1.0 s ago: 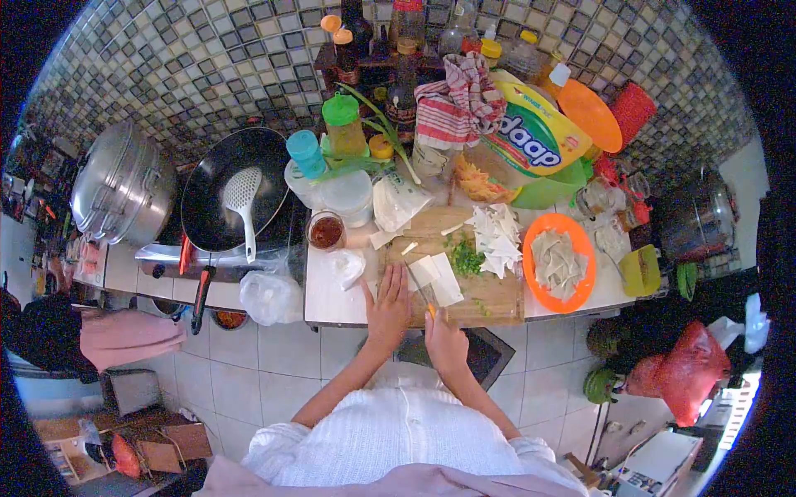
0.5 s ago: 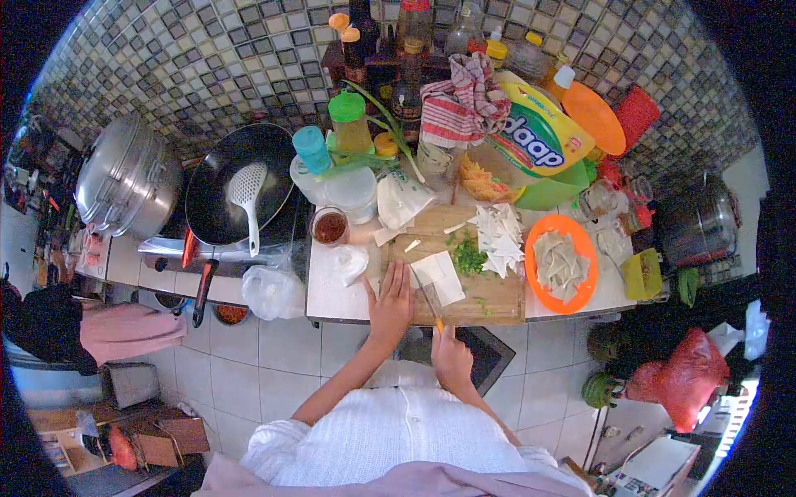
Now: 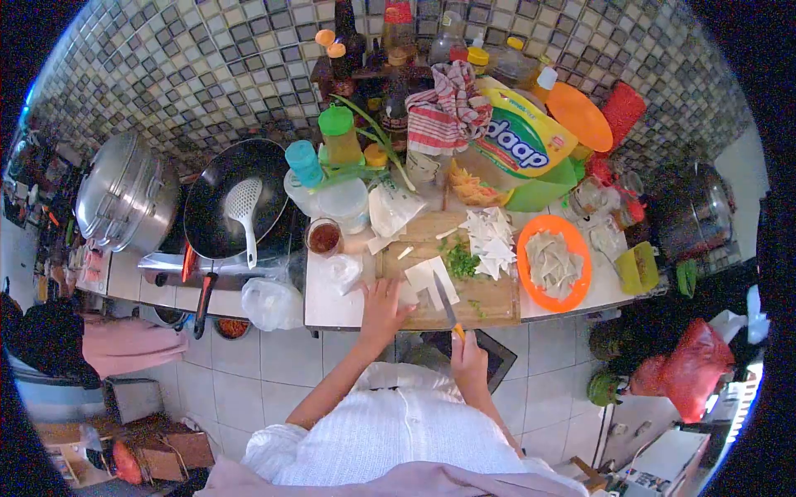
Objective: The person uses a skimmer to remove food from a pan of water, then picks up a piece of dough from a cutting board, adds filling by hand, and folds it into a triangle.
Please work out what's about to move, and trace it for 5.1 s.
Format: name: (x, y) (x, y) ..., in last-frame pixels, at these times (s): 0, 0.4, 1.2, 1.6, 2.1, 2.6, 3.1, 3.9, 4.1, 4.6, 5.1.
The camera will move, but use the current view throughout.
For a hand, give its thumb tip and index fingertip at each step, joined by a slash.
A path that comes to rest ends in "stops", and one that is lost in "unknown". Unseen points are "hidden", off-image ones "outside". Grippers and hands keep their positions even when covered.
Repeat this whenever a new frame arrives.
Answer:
knife with orange handle: (449, 309) (459, 308) (464, 304) (468, 303) (473, 303) (447, 318) (453, 314) (438, 319) (438, 320) (438, 324) (460, 333)
small white dough square: (405, 307) (409, 311) (417, 276) (427, 252) (424, 246) stops
small white dough square: (422, 275) (422, 275) (422, 272) (428, 256) hidden hidden hidden hidden hidden hidden hidden
left hand: (412, 304)/(399, 272) (405, 332)/(405, 312) (420, 279)/(414, 262) (425, 257)/(422, 247) (434, 279)/(436, 257) (409, 297)/(406, 278) (415, 308)/(418, 286) (426, 308)/(425, 286) (426, 306)/(425, 285) (425, 308)/(424, 287) (421, 332)/(423, 307)
right hand: (455, 336)/(461, 342) (465, 332)/(468, 340) (470, 331)/(472, 336) (473, 330)/(475, 338) (479, 331)/(479, 342) (451, 342)/(456, 345) (454, 340)/(461, 344) (438, 344)/(447, 348) (438, 341)/(447, 345) (435, 350)/(446, 355) (460, 360)/(462, 366)

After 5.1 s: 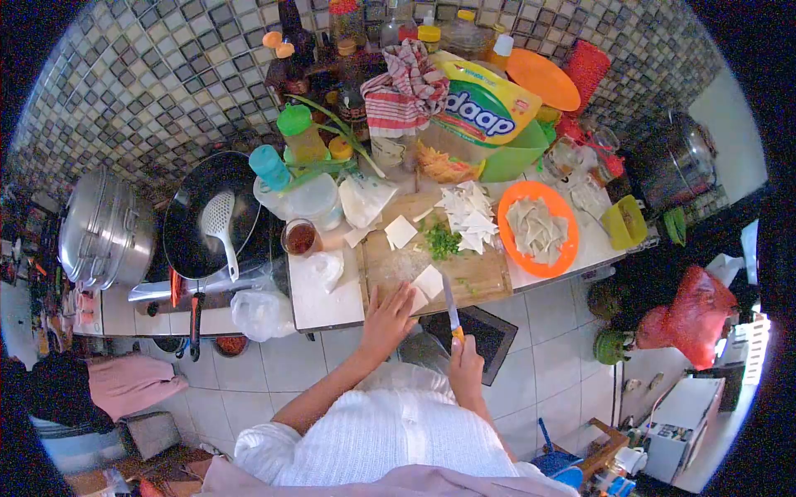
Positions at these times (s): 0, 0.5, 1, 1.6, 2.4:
knife with orange handle: (453, 313) (473, 295) (467, 281) (416, 250) (480, 256)
white dough strip piece: (429, 282) (429, 282) (410, 215) (399, 232) (403, 232)
small white dough square: (415, 299) (400, 273) (405, 212) (387, 215) (401, 228)
left hand: (413, 318)/(410, 292) (392, 275)/(389, 273) (397, 210)/(397, 206) (381, 213)/(379, 212) (399, 246)/(391, 227)
right hand: (457, 341)/(460, 346) (477, 322)/(477, 330) (473, 310)/(475, 315) (429, 272)/(428, 282) (489, 277)/(481, 287)

